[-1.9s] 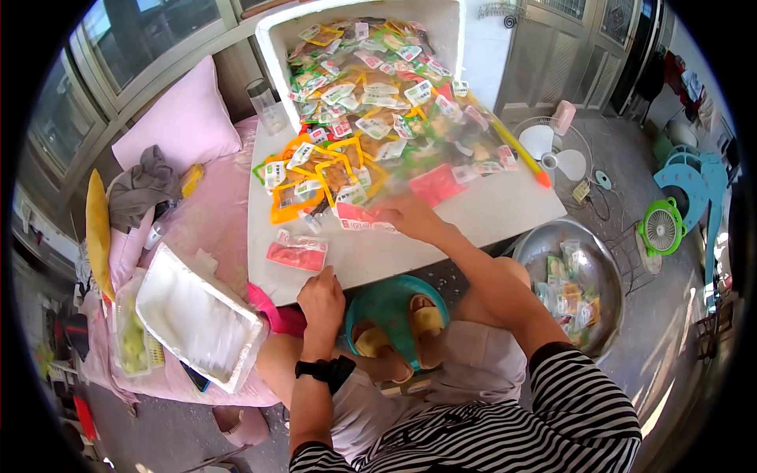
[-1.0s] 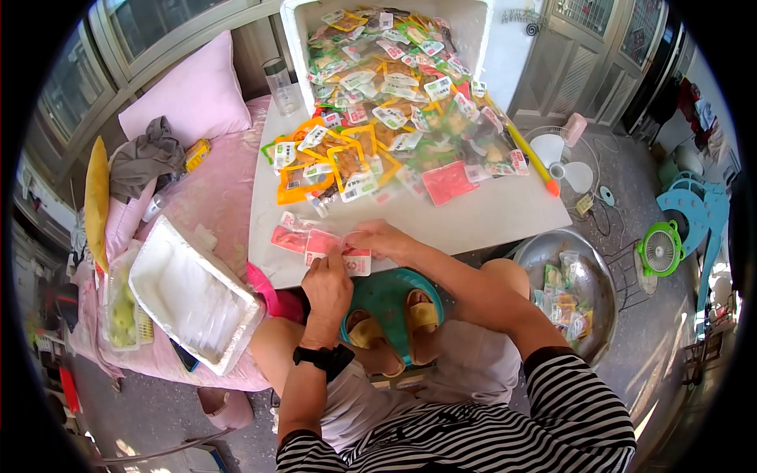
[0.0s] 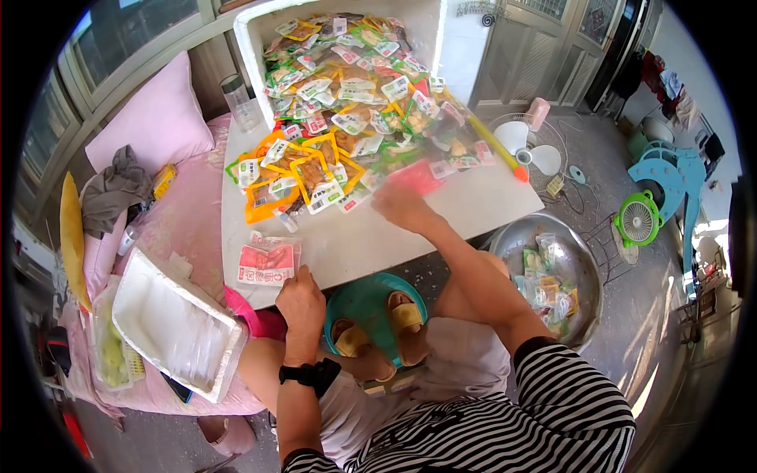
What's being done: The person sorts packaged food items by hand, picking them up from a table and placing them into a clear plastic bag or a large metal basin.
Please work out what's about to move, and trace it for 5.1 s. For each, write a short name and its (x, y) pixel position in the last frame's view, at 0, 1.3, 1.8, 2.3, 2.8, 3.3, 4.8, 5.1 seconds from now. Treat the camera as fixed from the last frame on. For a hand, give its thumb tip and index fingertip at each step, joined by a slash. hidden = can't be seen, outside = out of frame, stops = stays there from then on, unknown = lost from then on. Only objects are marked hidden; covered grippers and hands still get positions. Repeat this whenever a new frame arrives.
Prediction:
red snack packet: (266, 266) (266, 266) (266, 266) (266, 266) (266, 266) (258, 269) (531, 212) (574, 287)
red snack packet: (415, 179) (380, 214) (364, 240) (318, 250) (279, 260) (255, 258) (536, 201) (576, 284)
red snack packet: (269, 252) (269, 252) (269, 252) (269, 252) (269, 252) (262, 244) (538, 188) (579, 281)
clear plastic bag: (271, 258) (274, 257) (270, 258) (262, 261) (261, 263) (258, 260) (544, 199) (573, 287)
left hand: (306, 280)/(306, 275) (309, 274)/(308, 274) (309, 274)/(307, 275) (302, 274)/(297, 261) (300, 274)/(296, 261) (292, 277)/(292, 267) (328, 279)/(321, 269) (314, 277)/(312, 271)
right hand: (375, 209)/(374, 201) (398, 204)/(385, 204) (383, 223)/(374, 224) (343, 242)/(333, 238) (311, 267)/(310, 274) (293, 255)/(288, 255) (579, 195)/(570, 195) (566, 302)/(565, 299)

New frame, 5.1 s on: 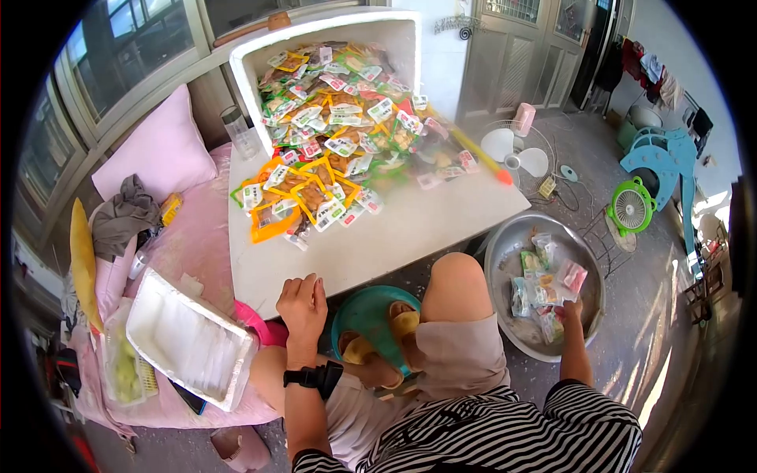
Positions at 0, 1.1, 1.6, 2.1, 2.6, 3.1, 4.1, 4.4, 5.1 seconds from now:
clear plastic bag: hidden (189, 342) (185, 323) (289, 258) (295, 258) (292, 261) (285, 266) stops
yellow-edged snack packet: (318, 203) (318, 203) (318, 203) (318, 203) (318, 203) (318, 203) (334, 213) (357, 269) (303, 276)
left hand: (317, 282)/(314, 277) (193, 352)/(192, 351) (193, 332)/(190, 333) (313, 273)/(311, 273) (319, 277)/(319, 284) (307, 283)/(306, 277) (322, 286)/(316, 278) (319, 283)/(315, 278) (313, 284)/(312, 270)
right hand: (564, 295)/(564, 293) (353, 210)/(350, 220) (348, 218)/(345, 224) (315, 256)/(319, 265) (317, 250)/(330, 259) (327, 264)/(337, 261) (354, 198)/(346, 196) (369, 246)/(355, 244) (331, 266)/(333, 272)

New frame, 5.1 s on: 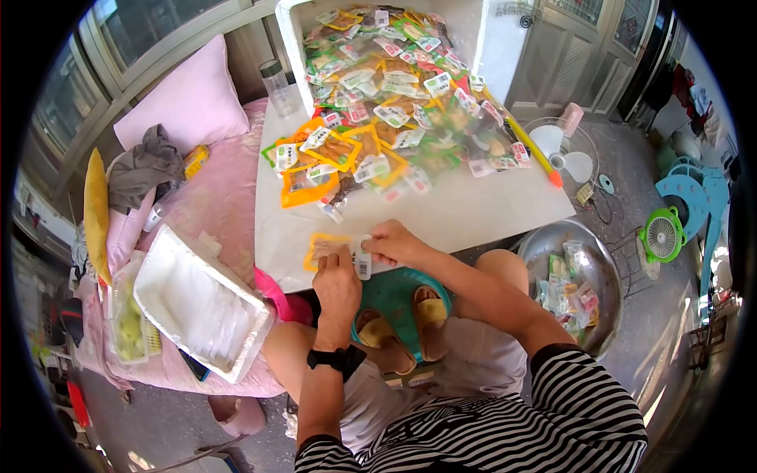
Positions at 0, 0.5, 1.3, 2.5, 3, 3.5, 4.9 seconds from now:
clear plastic bag: (316, 245) (307, 237) (305, 238) (301, 245) (297, 247) (299, 250) (302, 250)
yellow-edged snack packet: (337, 254) (303, 237) stops
yellow-edged snack packet: (367, 154) (367, 154) (369, 152) (309, 255) (292, 257) stops
yellow-edged snack packet: (390, 169) (390, 169) (390, 169) (390, 169) (390, 169) (371, 168) (411, 225)
left hand: (346, 264)/(347, 247) (340, 263)/(337, 252) (342, 269)/(339, 266) (330, 256)/(326, 246) (328, 260)/(325, 251) (339, 270)/(335, 268) (340, 266)/(335, 263)
right hand: (368, 246)/(369, 253) (343, 242)/(336, 242) (374, 163)/(378, 159) (337, 254)/(339, 259) (339, 257)/(342, 266) (377, 180)/(395, 162) (413, 236)/(419, 212)

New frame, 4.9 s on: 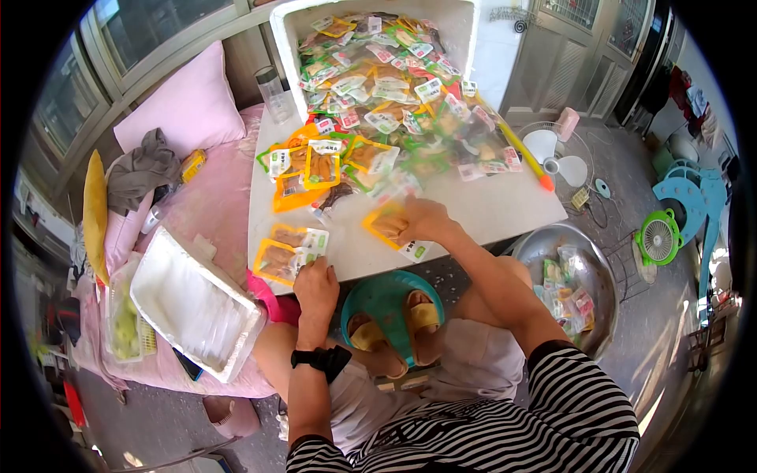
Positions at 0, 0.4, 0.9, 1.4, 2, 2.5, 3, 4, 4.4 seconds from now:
clear plastic bag: (292, 253) (286, 253) (280, 254) (274, 256) (274, 254) (275, 252) (297, 243) (585, 305) (583, 309)
yellow-edged snack packet: (283, 264) (283, 264) (283, 264) (283, 264) (283, 264) (278, 265) (285, 260) (580, 310) hidden
yellow-edged snack packet: (396, 228) (386, 231) (352, 259) (318, 249) (280, 245) (277, 244) (296, 238) (587, 302) hidden
left hand: (329, 269)/(324, 266) (325, 265)/(322, 258) (321, 263)/(319, 256) (318, 262)/(317, 257) (316, 264)/(315, 255) (326, 266)/(319, 265) (321, 266)/(316, 251) (338, 265)/(333, 251) (225, 283)/(217, 271)
right hand: (402, 239)/(408, 216) (394, 237)/(388, 224) (357, 251)/(353, 243) (340, 249)/(332, 237) (326, 260)/(324, 262) (339, 218)/(348, 227) (324, 219)/(329, 227) (584, 330)/(582, 327) (559, 269)/(556, 269)

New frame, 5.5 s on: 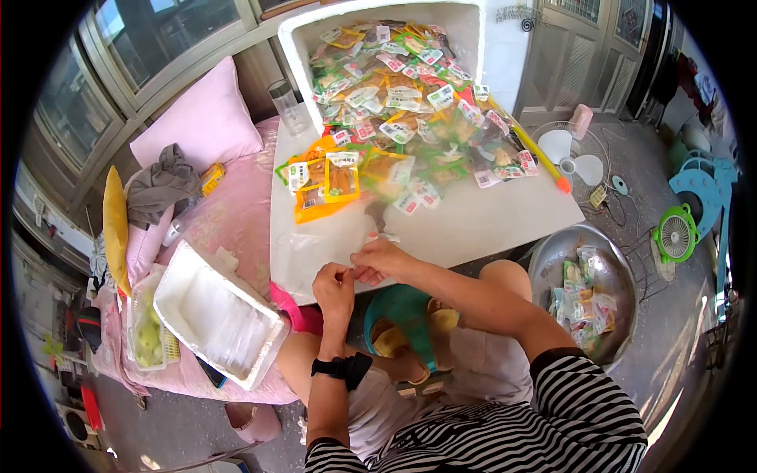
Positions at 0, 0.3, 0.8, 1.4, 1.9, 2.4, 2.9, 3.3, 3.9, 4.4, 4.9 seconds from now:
clear plastic bag: (322, 252) (322, 251) (331, 244) (330, 245) (325, 244) (322, 249) (310, 259) (306, 255) (302, 255) (306, 257) (309, 256)
yellow-edged snack packet: (388, 168) (388, 168) (388, 168) (388, 168) (386, 170) (389, 171) (376, 247) (337, 255) (313, 253) stops
yellow-edged snack packet: (342, 175) (342, 175) (342, 175) (342, 175) (342, 175) (342, 175) (342, 175) (342, 175) (342, 175) (342, 175) (359, 213)
left hand: (346, 270)/(345, 271) (347, 272)/(345, 275) (344, 274)/(341, 274) (338, 276)/(336, 275) (348, 275)/(345, 277) (345, 272)/(343, 274) (341, 270)/(340, 262) (343, 269)/(341, 255) (337, 273)/(334, 262) (349, 283)/(344, 276) (348, 285)/(344, 281)
right hand: (351, 258)/(355, 266) (353, 262)/(352, 267) (358, 253)/(363, 263) (385, 231)/(393, 238) (392, 168)/(402, 172) (403, 170)/(405, 170) (380, 234)/(377, 233) (358, 262)/(360, 268) (350, 253)/(353, 258) (348, 189)/(351, 191) (361, 200)/(374, 184)

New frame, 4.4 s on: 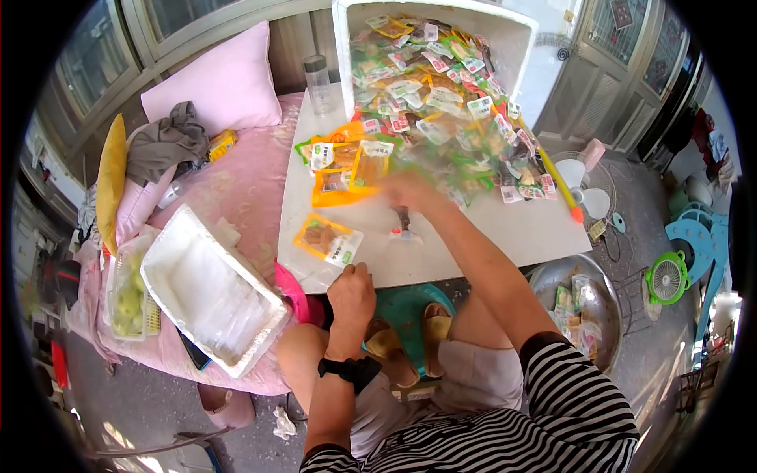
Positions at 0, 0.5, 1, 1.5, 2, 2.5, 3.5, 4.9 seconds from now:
clear plastic bag: (325, 244) (328, 242) (328, 242) (330, 243) (325, 242) (325, 248) (316, 256) (323, 258)
yellow-edged snack packet: (371, 166) (382, 206) (374, 210) (423, 231) (376, 248) (382, 254) (321, 264) (316, 267)
left hand: (367, 277)/(363, 270) (365, 279)/(362, 275) (365, 274)/(362, 277) (363, 268)/(362, 268) (357, 261)/(357, 253) (361, 265)/(361, 263) (356, 266)/(356, 267) (366, 273)/(363, 266)
right hand: (379, 180)/(382, 182) (391, 193)/(405, 179) (380, 201)/(385, 194) (439, 216)/(435, 224) (388, 256)/(379, 263) (387, 249)/(384, 252) (354, 266)/(352, 269) (349, 161)/(351, 152)

